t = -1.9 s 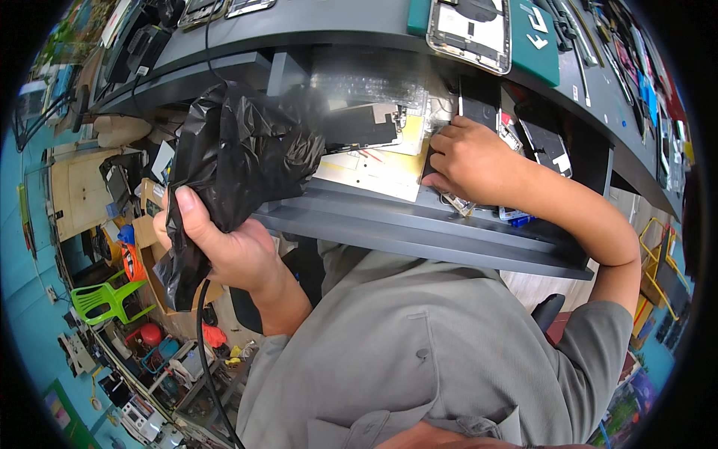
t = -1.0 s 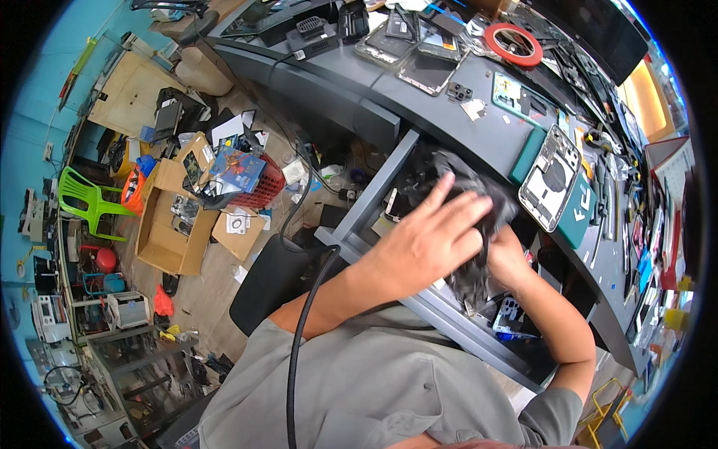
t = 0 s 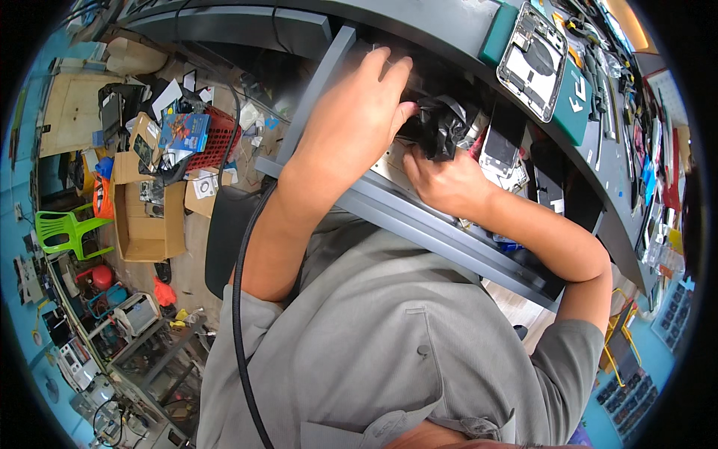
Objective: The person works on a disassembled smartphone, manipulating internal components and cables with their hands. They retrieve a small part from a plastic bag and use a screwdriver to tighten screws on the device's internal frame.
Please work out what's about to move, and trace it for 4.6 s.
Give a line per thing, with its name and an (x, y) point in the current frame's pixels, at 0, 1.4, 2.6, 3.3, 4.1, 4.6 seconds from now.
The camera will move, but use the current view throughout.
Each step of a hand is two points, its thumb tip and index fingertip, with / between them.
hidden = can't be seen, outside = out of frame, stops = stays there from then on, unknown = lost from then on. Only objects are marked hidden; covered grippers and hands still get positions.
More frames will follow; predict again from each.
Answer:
black plastic bag: (432, 118) hidden (476, 117) stops
clear zip bag with red stripe: hidden (462, 97) (408, 120) (425, 131) (426, 139) (301, 93)
sheet of small stickers: hidden (440, 115) (426, 139) (440, 135) (548, 169) (541, 215)
left hand: (412, 106)/(407, 63) (425, 73)/(416, 70) (412, 138)/(415, 156) (447, 188)/(428, 189) (413, 168)/(419, 58) (349, 126)/(313, 18)
right hand: (420, 173)/(419, 160) (553, 102)/(563, 70) (430, 190)/(467, 190) (484, 172)/(488, 152) (597, 207)/(595, 194) (544, 255)/(551, 257)

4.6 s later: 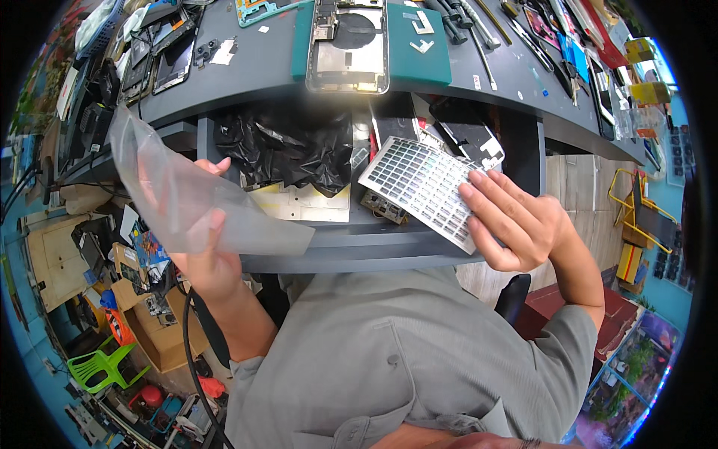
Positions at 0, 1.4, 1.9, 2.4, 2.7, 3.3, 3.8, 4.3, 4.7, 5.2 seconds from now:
clear zip bag with red stripe: (191, 200) (199, 185) (206, 190) (209, 182) (344, 224) (303, 205) (268, 195) (269, 164) (313, 153) (269, 169)
sheet of small stickers: (424, 189) (482, 150) (482, 141) (478, 136) stops
left hand: (215, 219)/(159, 147) (160, 208)/(194, 117) (125, 205)/(204, 111) (221, 238)/(209, 110) (359, 265)/(302, 121) (334, 311)/(305, 102) (309, 264)/(315, 108) (277, 235)/(281, 96) (325, 206)/(278, 90) (293, 198)/(214, 111)
right hand: (481, 210)/(487, 210) (524, 188)/(519, 161) (492, 201)/(489, 176) (464, 223)/(463, 196) (432, 219)/(437, 166) (376, 237)/(370, 211) (361, 230)/(348, 204) outside (212, 25)/(221, 14) (194, 14)/outside

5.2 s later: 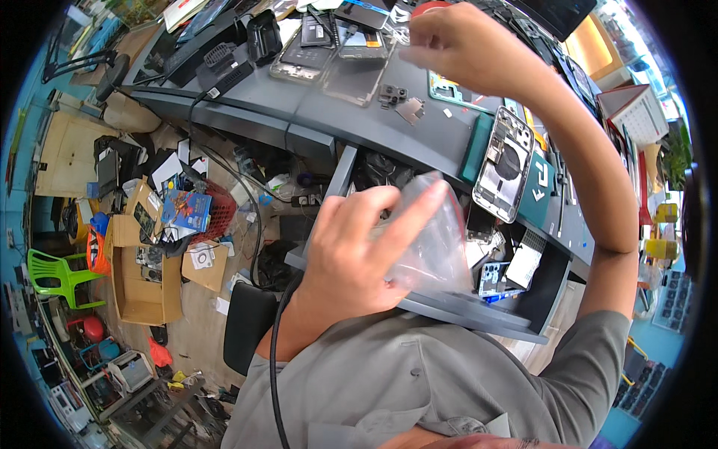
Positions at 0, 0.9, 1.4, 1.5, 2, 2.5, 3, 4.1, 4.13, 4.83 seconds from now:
clear zip bag with red stripe: (432, 241) (384, 224) (375, 223) (364, 228) (435, 252) stops
small black camera module: (392, 95) (384, 96) (381, 90) (380, 89) (435, 63) (538, 115) (545, 107) (528, 162) stops
left hand: (416, 261)/(417, 173) (444, 266)/(454, 239) (448, 252)/(459, 226) (448, 247)/(458, 223) (439, 222)/(444, 200) (457, 211)/(454, 205) (444, 200)/(443, 199) (503, 179)/(506, 157) (504, 179)/(507, 157) (499, 179)/(505, 170)
right hand: (407, 53)/(425, 49) (403, 99)/(383, 81) (395, 102)/(379, 80) (395, 104)/(379, 82) (451, 76)/(433, 47) (539, 130)/(533, 99) (551, 113)/(538, 94) (538, 173)/(523, 135) (536, 172)/(520, 134) (526, 172)/(510, 137)

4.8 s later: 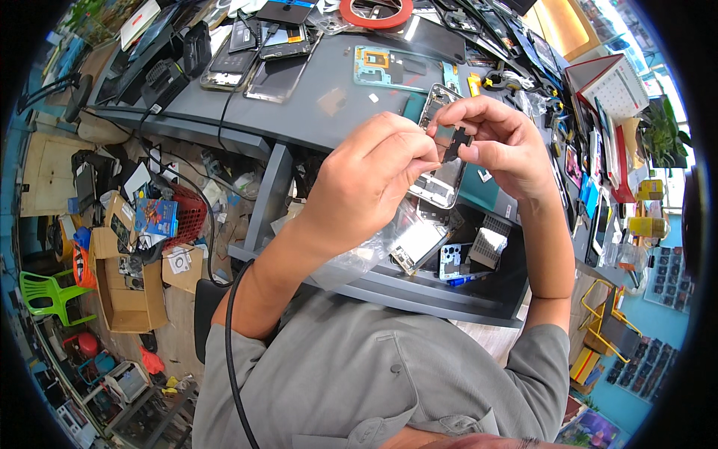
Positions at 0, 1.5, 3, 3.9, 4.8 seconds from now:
open smartphone housing: (440, 166) (440, 166) (439, 147) stops
small black camera module: (453, 144) (475, 104) (456, 110) (454, 108) (449, 114)
left hand: (428, 162)/(430, 152) (381, 121)/(365, 138) (405, 150)/(377, 173) stops
right hand: (463, 152)/(441, 115) (478, 114)/(482, 94) (465, 113)/(469, 105) (465, 111)/(467, 101) (457, 120)/(461, 108)

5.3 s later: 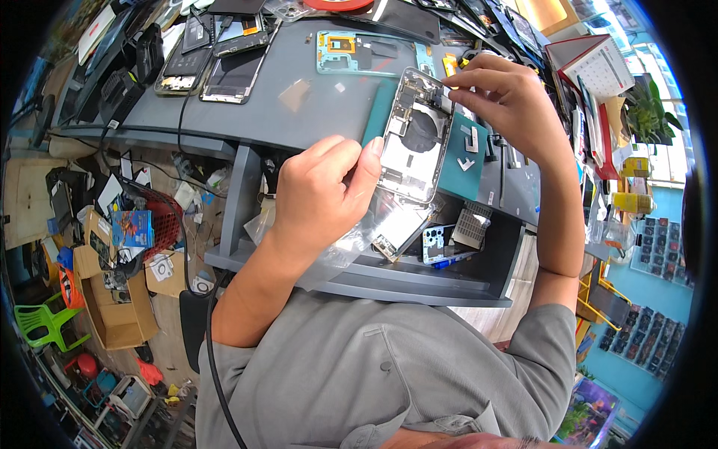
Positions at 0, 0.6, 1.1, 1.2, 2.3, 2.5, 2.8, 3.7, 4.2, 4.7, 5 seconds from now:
open smartphone housing: (414, 137) (414, 138) (416, 137) (417, 137) (418, 159) (414, 165) (394, 186) (382, 203) stops
small black camera module: (440, 98) (434, 100) (442, 99) (444, 100) (447, 119) (444, 129) (427, 148) (412, 166) (414, 153) (406, 172) (409, 176)
left hand: (376, 144)/(347, 173) (375, 142)/(345, 173) (384, 160)/(360, 183) (382, 162)/(364, 183) (402, 196)/(399, 202) (408, 201)/(397, 202) (396, 185)/(400, 156) (375, 170)/(393, 159) (376, 162)/(395, 157) (379, 170)/(396, 161) (388, 181)/(401, 164)
right hand: (455, 97)/(451, 83) (446, 109)/(436, 89) (464, 89)/(464, 78) (460, 90)/(460, 81) (461, 105)/(454, 101) (459, 113)/(451, 108) (440, 134)/(435, 127) (426, 153)/(424, 142) (415, 172)/(422, 131) (407, 184)/(409, 164) (406, 189)/(412, 170)

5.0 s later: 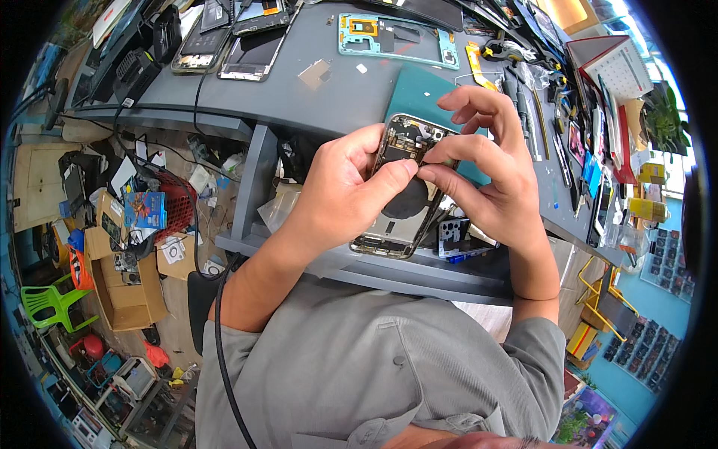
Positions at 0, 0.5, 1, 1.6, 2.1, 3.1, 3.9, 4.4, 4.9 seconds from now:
open smartphone housing: (402, 189) (401, 193) (398, 194) (401, 196) stops
small black camera module: (431, 161) (430, 165) (430, 165) (439, 169) (444, 174) (439, 177) (442, 172) (442, 171) (448, 170)
left hand: (409, 164)/(423, 148) (413, 161)/(424, 150) (418, 161)/(422, 152) (416, 168)/(422, 151) (420, 174)/(417, 168) (427, 176)/(425, 167) (420, 169)/(423, 157) (420, 167)/(424, 153) (423, 174)/(423, 159)
right hand: (427, 174)/(434, 153) (426, 183)/(435, 158) (424, 185)/(433, 160) (425, 184)/(437, 157) (432, 188)/(442, 165) (430, 200)/(440, 174) (449, 161)/(455, 139) (436, 190)/(448, 153) (436, 186)/(457, 158)

